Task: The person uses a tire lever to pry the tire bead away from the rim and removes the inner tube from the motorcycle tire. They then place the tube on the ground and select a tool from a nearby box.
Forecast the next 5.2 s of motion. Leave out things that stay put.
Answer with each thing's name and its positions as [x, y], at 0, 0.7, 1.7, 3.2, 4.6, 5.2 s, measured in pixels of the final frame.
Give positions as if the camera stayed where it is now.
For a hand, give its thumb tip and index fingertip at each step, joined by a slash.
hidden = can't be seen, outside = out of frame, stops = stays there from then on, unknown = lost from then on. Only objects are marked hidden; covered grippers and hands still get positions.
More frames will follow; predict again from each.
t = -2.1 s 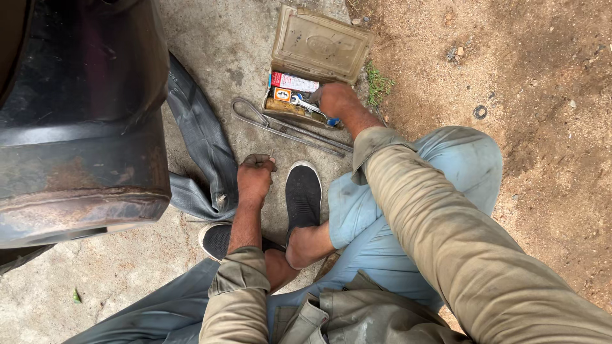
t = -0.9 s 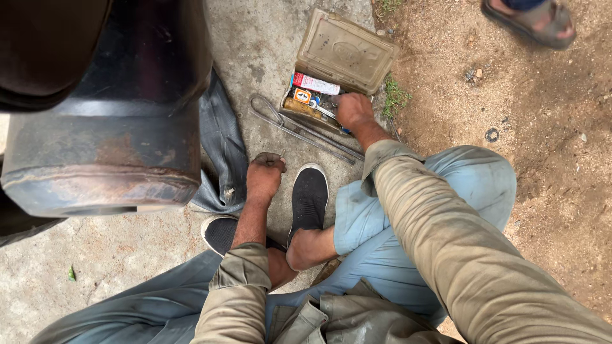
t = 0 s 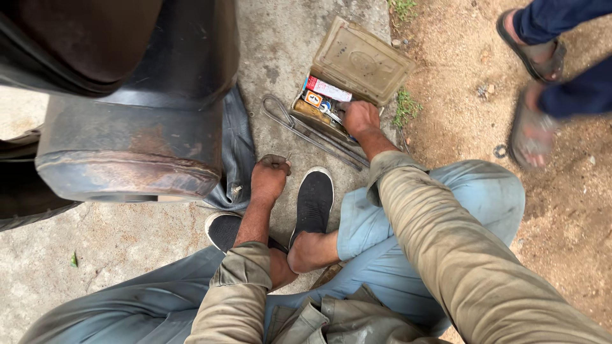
small metal valve stem: hidden hidden [291, 135] [278, 154] [278, 138] [282, 137]
left hand: [288, 163]/[286, 164] [286, 163]/[283, 163] [292, 142]/[291, 139] [283, 157]/[282, 154] [281, 142]/[280, 136] [268, 131]/[269, 124]
right hand: [340, 115]/[339, 107] [343, 114]/[337, 110] [315, 120]/[308, 114] [341, 115]/[337, 111] [296, 137]/[287, 125] [269, 163]/[267, 154]

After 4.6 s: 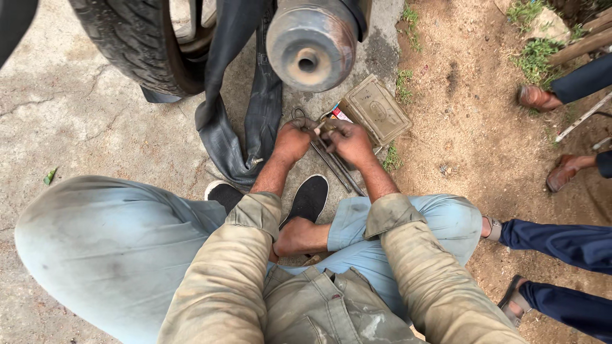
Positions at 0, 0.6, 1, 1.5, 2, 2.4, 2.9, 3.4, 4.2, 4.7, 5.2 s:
small silver valve key: [323, 128] [332, 128] [337, 129] [339, 137] [336, 137] [336, 137] [336, 134] [337, 140] [331, 142] [328, 144] [329, 137]
small metal valve stem: [317, 128] [321, 129] [324, 129] [326, 139] [323, 138] [324, 138] [324, 134] [327, 139] hidden hidden hidden
left hand: [318, 132]/[318, 128] [317, 116]/[319, 112] [321, 137]/[327, 127] [318, 142]/[327, 136] [318, 140]/[327, 136] [319, 135]/[322, 140] [321, 130]/[321, 136] [327, 137]/[325, 141] [323, 137]/[321, 141] stops
right hand: [332, 132]/[327, 122] [307, 140]/[309, 132] [340, 138]/[341, 132] [344, 137]/[341, 132] [340, 137]/[339, 132] [342, 139]/[339, 135] [343, 138]/[342, 132] [345, 130]/[346, 149] [339, 134]/[337, 148] [333, 137]/[334, 146] [334, 139]/[335, 139]

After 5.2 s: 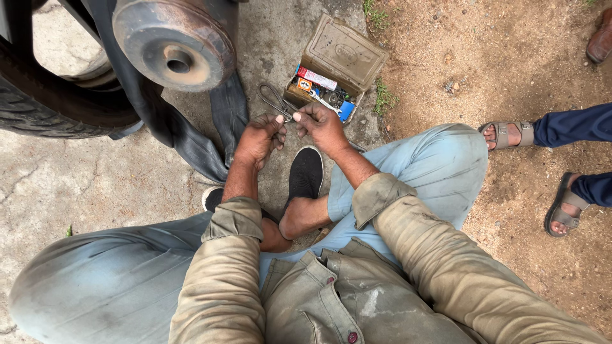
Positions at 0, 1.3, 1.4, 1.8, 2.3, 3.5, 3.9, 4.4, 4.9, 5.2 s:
left hand: [281, 118]/[283, 123] [282, 119]/[284, 124] [281, 117]/[285, 122] [275, 117]/[283, 118] [278, 118]/[285, 112] [286, 133]/[279, 131] [287, 127]/[283, 124] [287, 126]/[284, 122] stops
right hand: [297, 117]/[298, 116] [296, 115]/[303, 134] [296, 116]/[303, 135] [296, 127]/[294, 120] [294, 122]/[295, 123] [291, 128]/[287, 118] [292, 124]/[291, 111] [292, 126]/[292, 114] [300, 114]/[298, 104] [297, 114]/[297, 101]

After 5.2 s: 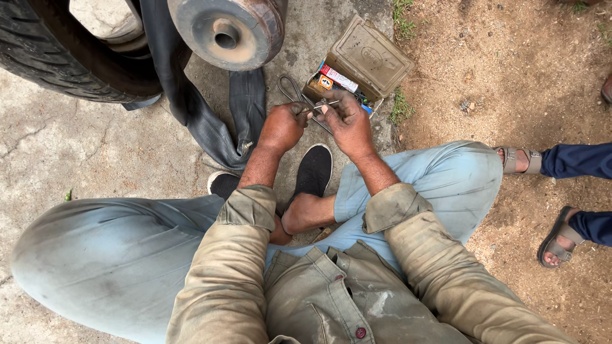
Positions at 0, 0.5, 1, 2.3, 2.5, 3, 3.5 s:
olive metal toolbox with hinged lid: [358, 70] [358, 70] [358, 70] [358, 70] [358, 70] [362, 75] [340, 92]
small silver valve key: [325, 104] [319, 107] [314, 111] [324, 106] hidden hidden hidden
small metal valve stem: [308, 111] [307, 111] hidden hidden [295, 125] hidden hidden
left hand: [311, 115]/[311, 111] [311, 116]/[312, 105] [310, 118]/[310, 111] [292, 110]/[296, 117] [289, 105]/[301, 112] [270, 100]/[281, 104] [268, 89]/[278, 94]
right hand: [324, 109]/[326, 96] [316, 113]/[317, 103] [312, 117]/[316, 103] [325, 106]/[327, 103] [326, 104]/[330, 96] [429, 70]/[422, 78] [412, 41]/[410, 43]

